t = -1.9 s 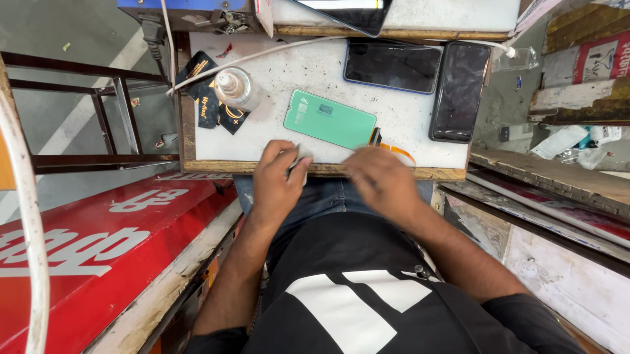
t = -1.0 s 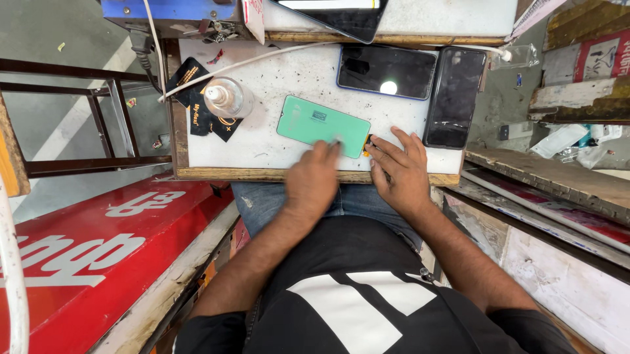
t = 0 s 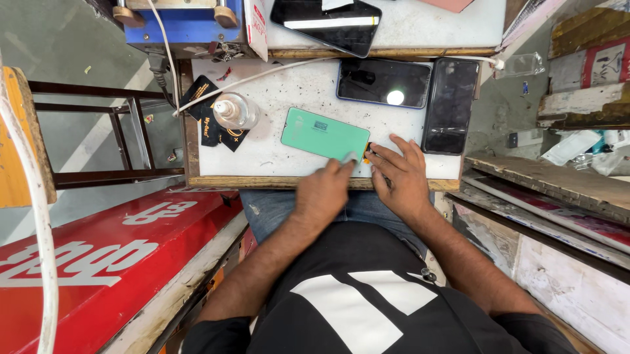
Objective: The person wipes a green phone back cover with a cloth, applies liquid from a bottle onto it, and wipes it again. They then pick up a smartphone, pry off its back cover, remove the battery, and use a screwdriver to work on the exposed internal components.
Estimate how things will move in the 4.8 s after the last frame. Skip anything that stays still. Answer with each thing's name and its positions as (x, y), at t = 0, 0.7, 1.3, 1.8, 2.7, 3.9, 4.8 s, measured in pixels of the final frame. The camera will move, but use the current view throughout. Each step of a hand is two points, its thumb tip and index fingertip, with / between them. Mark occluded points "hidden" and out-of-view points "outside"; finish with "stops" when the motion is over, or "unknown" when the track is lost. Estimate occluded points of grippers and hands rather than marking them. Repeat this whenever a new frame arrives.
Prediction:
grey wiping cloth: (350, 159) (299, 148) (298, 149) (293, 141) (341, 154) (304, 125) (326, 127)
left hand: (339, 175)/(346, 157) (292, 145)/(294, 123) (291, 138)/(292, 117) (287, 135)/(289, 113) (335, 169)/(346, 148) (306, 144)/(308, 118) (326, 138)/(333, 115)

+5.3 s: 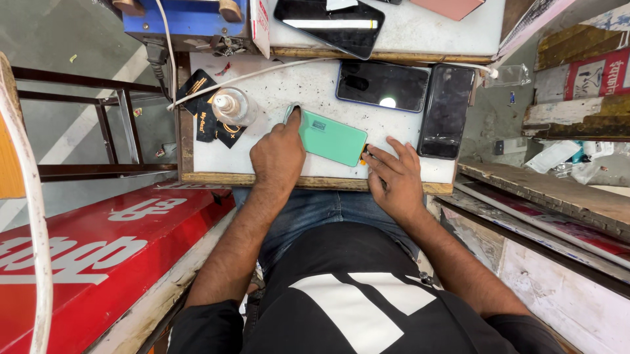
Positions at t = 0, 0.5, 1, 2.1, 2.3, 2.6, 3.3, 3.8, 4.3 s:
grey wiping cloth: (292, 112) (282, 136) (291, 147) (356, 145) (350, 158) (349, 160) (309, 132) (300, 127) (335, 133)
left hand: (295, 126)/(295, 101) (287, 151)/(283, 131) (295, 164)/(297, 145) (348, 169)/(358, 150) (347, 171)/(355, 153) (346, 173)/(355, 155) (308, 151)/(311, 126) (301, 149)/(303, 121) (330, 154)/(336, 126)
right hand: (368, 168)/(358, 150) (368, 168)/(359, 151) (368, 168)/(359, 151) (368, 173)/(363, 160) (366, 174)/(362, 162) (365, 175)/(362, 162) (369, 172)/(361, 155) stops

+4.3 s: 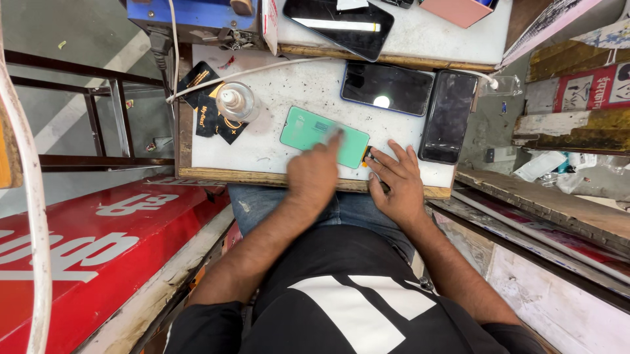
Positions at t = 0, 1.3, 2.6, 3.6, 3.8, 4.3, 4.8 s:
grey wiping cloth: (336, 134) (280, 128) (294, 120) (240, 166) (254, 174) (289, 177) (232, 170)
left hand: (330, 155)/(337, 127) (285, 141)/(283, 120) (295, 141)/(300, 113) (249, 178)/(244, 167) (259, 188)/(250, 188) (303, 171)/(295, 175) (229, 124)/(218, 137)
right hand: (369, 172)/(363, 156) (368, 170)/(363, 153) (368, 173)/(361, 156) (400, 165)/(396, 151) (387, 177)/(391, 155) (412, 155)/(411, 145) (386, 145)/(397, 128)

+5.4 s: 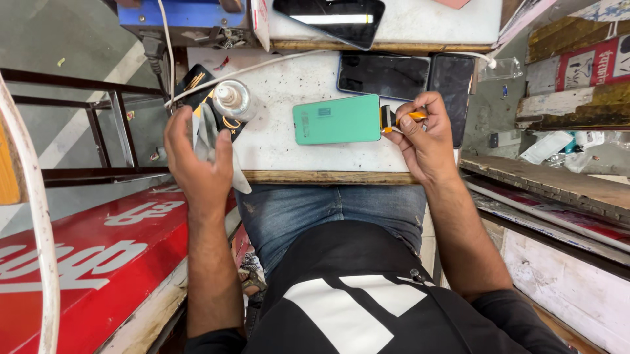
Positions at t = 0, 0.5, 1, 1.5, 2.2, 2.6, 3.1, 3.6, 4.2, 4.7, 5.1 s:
green-backed phone screen with flex cable: (338, 120) (373, 173) (340, 171) (330, 166) (329, 166) (331, 168) (329, 167) (332, 165) (342, 181) (342, 197) (342, 200)
grey wiping cloth: (212, 146) (213, 150) (213, 150) (213, 150) (327, 119) (337, 136) (266, 127) (268, 139) stops
left hand: (224, 132)/(186, 108) (362, 181)/(363, 164) (335, 168)/(324, 150) (259, 154)/(253, 141) (327, 132)/(334, 122) (332, 138)/(338, 126) (291, 159)/(283, 137) (318, 149)/(305, 123) (333, 154)/(332, 136) (334, 172)/(332, 155) (334, 177)/(332, 160)
right hand: (404, 114)/(414, 103) (397, 116)/(405, 107) (345, 137)/(345, 116) (335, 142)/(330, 120) (333, 143)/(346, 97) (335, 145)/(345, 97) (338, 130)/(341, 94) (330, 116)/(335, 111) (337, 119)/(336, 122) (347, 169)/(346, 166) (347, 177)/(346, 173)

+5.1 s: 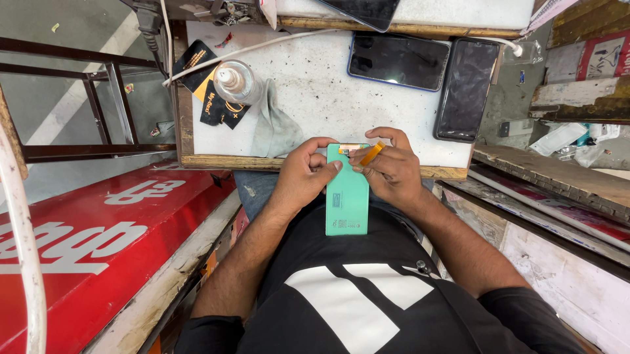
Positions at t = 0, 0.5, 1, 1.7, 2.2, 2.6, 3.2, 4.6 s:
green-backed phone screen with flex cable: (346, 190) (347, 192) (349, 193) (364, 129) (349, 120) (339, 90) (369, 74) (371, 142)
left hand: (340, 165)/(338, 147) (355, 144)/(358, 145) (353, 150)/(354, 152) (328, 155)/(331, 132) (297, 114)/(298, 85) (356, 133)/(358, 129) (315, 116)/(316, 125) (357, 159)/(363, 157)
right hand: (353, 167)/(353, 162) (353, 170)/(354, 166) (379, 142)/(370, 136) (416, 103)/(406, 110) (384, 130)/(382, 128) (363, 135)/(363, 129) (378, 126)/(368, 121) (379, 137)/(365, 131)

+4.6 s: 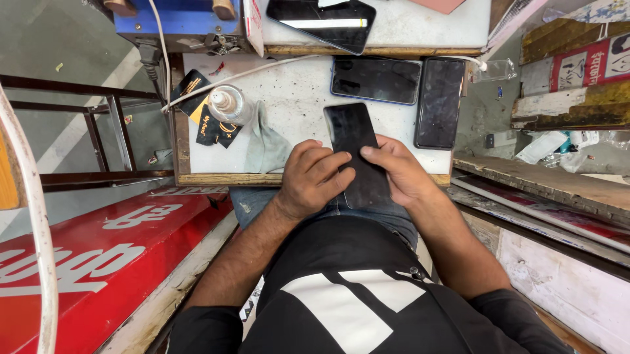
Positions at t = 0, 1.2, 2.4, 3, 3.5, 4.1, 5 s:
green-backed phone screen with flex cable: (357, 154) (388, 124) (356, 150) (357, 142) (343, 146) (334, 153) (338, 146)
grey wiping cloth: (266, 144) (266, 144) (208, 138) (209, 143) (213, 138) (366, 147) (270, 136)
left hand: (345, 171)/(350, 167) (328, 174)/(322, 178) (241, 157)/(236, 138) (345, 143)/(346, 138) (218, 135)/(203, 121) (356, 153)/(356, 146) (268, 140)/(262, 138)
right hand: (365, 150)/(352, 145) (389, 133)/(385, 121) (368, 157)/(369, 146) (362, 143)/(357, 134) (352, 137)/(356, 123) (380, 126)/(353, 128) (376, 147)/(362, 125)

